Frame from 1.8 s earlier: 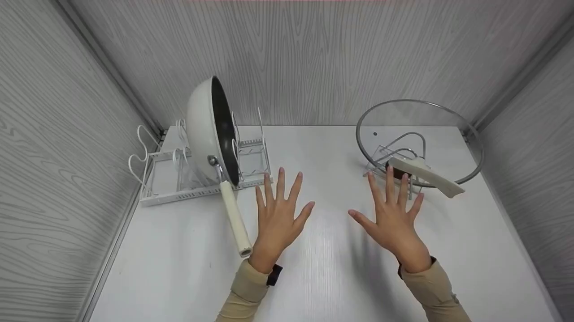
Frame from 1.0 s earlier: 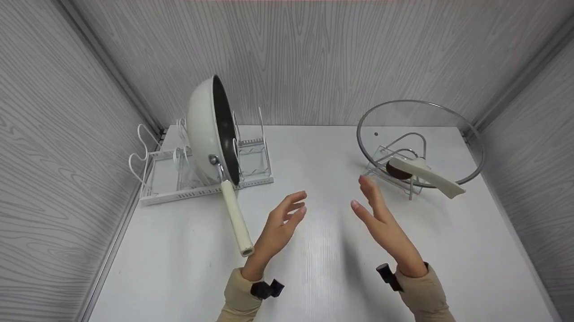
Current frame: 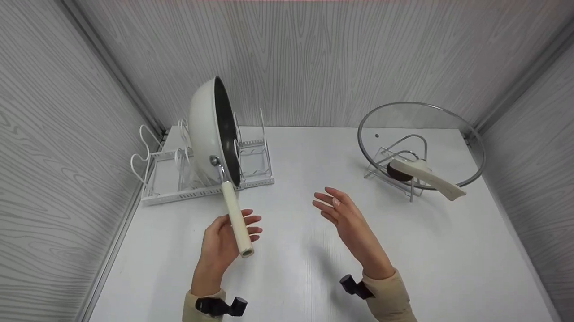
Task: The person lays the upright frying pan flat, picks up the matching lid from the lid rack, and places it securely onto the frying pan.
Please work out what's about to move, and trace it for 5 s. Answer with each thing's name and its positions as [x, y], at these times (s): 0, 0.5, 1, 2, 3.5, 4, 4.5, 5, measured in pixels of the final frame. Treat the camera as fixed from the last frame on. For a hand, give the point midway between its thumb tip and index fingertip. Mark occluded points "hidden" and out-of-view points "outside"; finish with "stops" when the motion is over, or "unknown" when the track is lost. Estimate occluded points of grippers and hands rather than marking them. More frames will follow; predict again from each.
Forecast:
left hand: [238, 208] [217, 200] [206, 200] [213, 189] [230, 178] stops
right hand: [324, 192] [302, 194] [288, 185] [245, 204] [222, 212] [221, 220] stops

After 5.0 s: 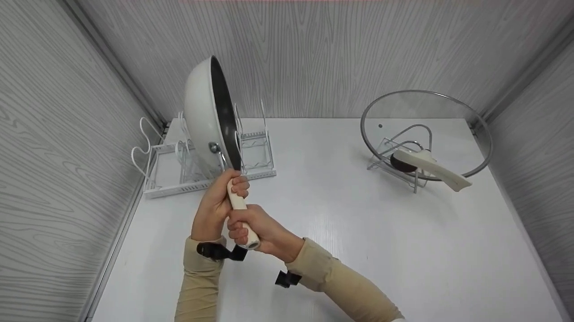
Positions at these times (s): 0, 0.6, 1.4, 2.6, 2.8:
white frying pan with dark interior and cream handle: [213, 119] [212, 115] [209, 108] [199, 91] [195, 89]
right hand: [224, 213] [225, 216] [227, 225] [234, 237] [234, 240]

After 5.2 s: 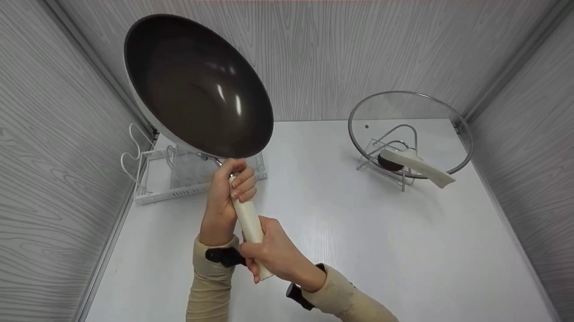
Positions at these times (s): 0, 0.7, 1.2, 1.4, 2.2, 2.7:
white frying pan with dark interior and cream handle: [199, 91] [197, 100] [201, 103] [203, 105] [212, 110] [224, 114]
left hand: [236, 164] [240, 164] [242, 166] [243, 166] [245, 166] [250, 165]

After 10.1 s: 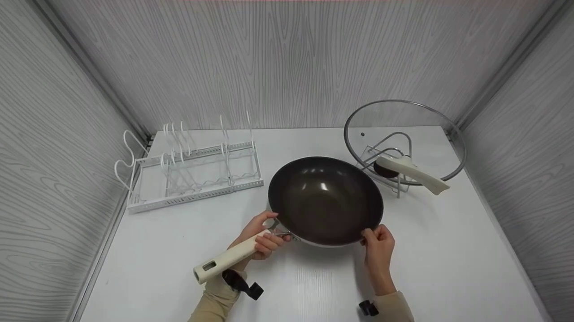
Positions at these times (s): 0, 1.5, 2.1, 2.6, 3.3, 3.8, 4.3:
left hand: [280, 222] [251, 219] [245, 220] [251, 234] [260, 206] [270, 181] [304, 166]
right hand: [365, 230] [346, 244] [359, 231] [366, 222] [393, 194] [408, 177] [411, 171]

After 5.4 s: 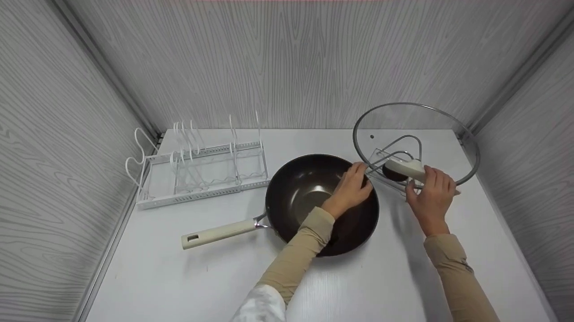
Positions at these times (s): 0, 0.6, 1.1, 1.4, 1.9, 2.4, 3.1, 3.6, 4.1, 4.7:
glass lid with cream handle: [416, 148] [416, 148] [416, 150] [416, 150] [421, 147] [430, 137] [456, 120] [470, 113] [466, 117] [448, 123]
left hand: [365, 168] [371, 169] [376, 171] [376, 171] [375, 171] [377, 168] [374, 160] [363, 168] [329, 184] [299, 203]
right hand: [416, 169] [417, 168] [417, 168] [417, 168] [420, 165] [428, 158] [449, 146] [460, 145] [459, 154] [443, 164]

